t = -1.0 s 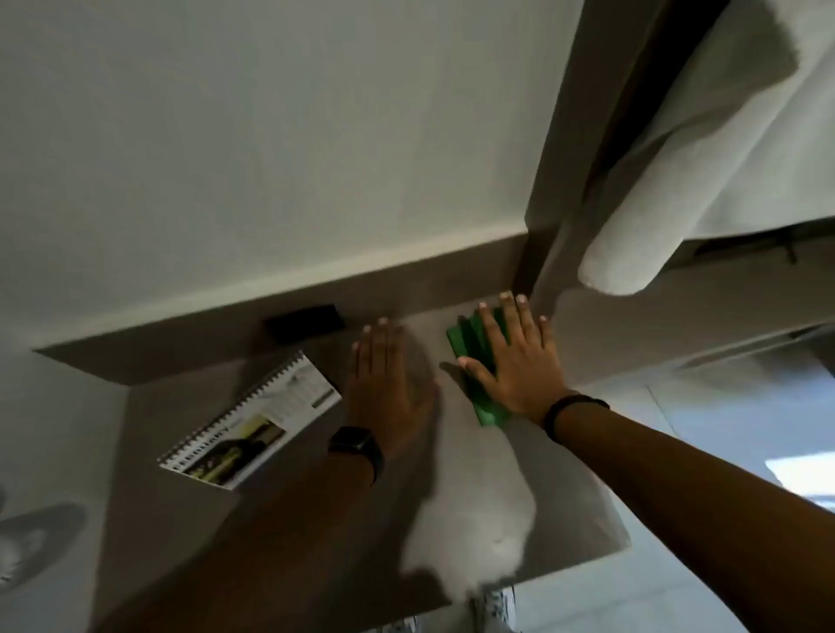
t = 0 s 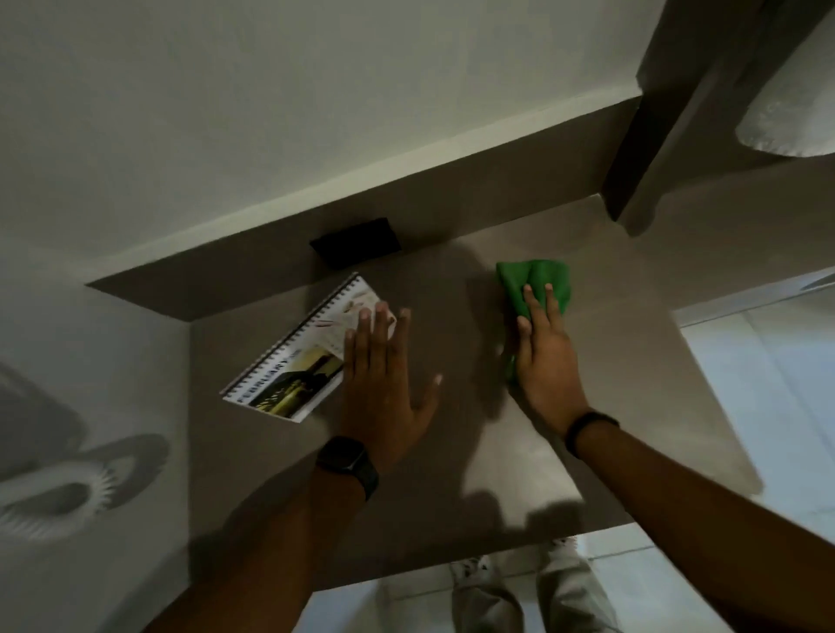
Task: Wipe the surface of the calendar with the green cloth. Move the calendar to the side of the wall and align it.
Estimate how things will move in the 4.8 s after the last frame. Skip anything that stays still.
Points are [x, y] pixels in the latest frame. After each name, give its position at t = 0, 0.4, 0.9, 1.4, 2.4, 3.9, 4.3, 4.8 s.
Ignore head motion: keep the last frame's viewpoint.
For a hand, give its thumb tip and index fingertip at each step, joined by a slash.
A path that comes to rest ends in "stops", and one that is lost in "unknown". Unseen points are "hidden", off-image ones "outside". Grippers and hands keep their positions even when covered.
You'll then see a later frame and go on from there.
green cloth: [535, 311] [378, 323] [372, 339] [353, 360] [362, 343] [372, 356] [538, 296] [593, 278]
left hand: [438, 374]/[396, 309] [312, 381]/[293, 303] [310, 378]/[290, 304] [308, 377]/[292, 304] [307, 375]/[289, 305] [311, 383]/[294, 304] [441, 331]/[401, 266] [519, 325]/[487, 281]
right hand: [522, 320]/[527, 289] [357, 338]/[378, 295] [333, 359]/[355, 302] [328, 390]/[327, 332] [360, 389]/[322, 330] [359, 401]/[345, 333] [537, 318]/[532, 261] [545, 306]/[547, 273]

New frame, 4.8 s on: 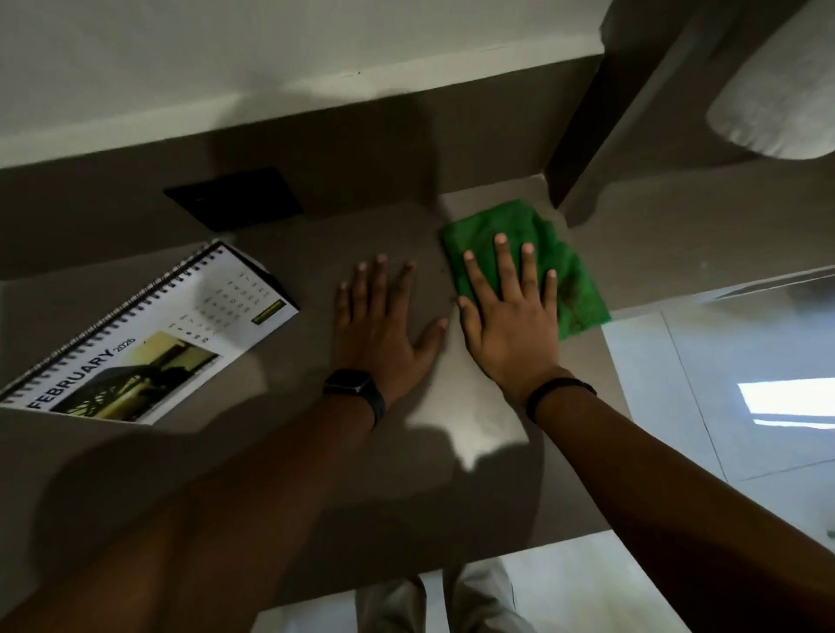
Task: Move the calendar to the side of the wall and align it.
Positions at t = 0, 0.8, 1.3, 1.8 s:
spiral-bound desk calendar: [159, 339] [183, 334] [134, 297] [142, 287]
left hand: [436, 320]/[404, 263] [106, 435]/[86, 409] outside/[21, 330] [31, 345]/[43, 326]
right hand: [465, 300]/[473, 261] [270, 328]/[235, 280] [224, 347]/[219, 275] [220, 346]/[227, 271]

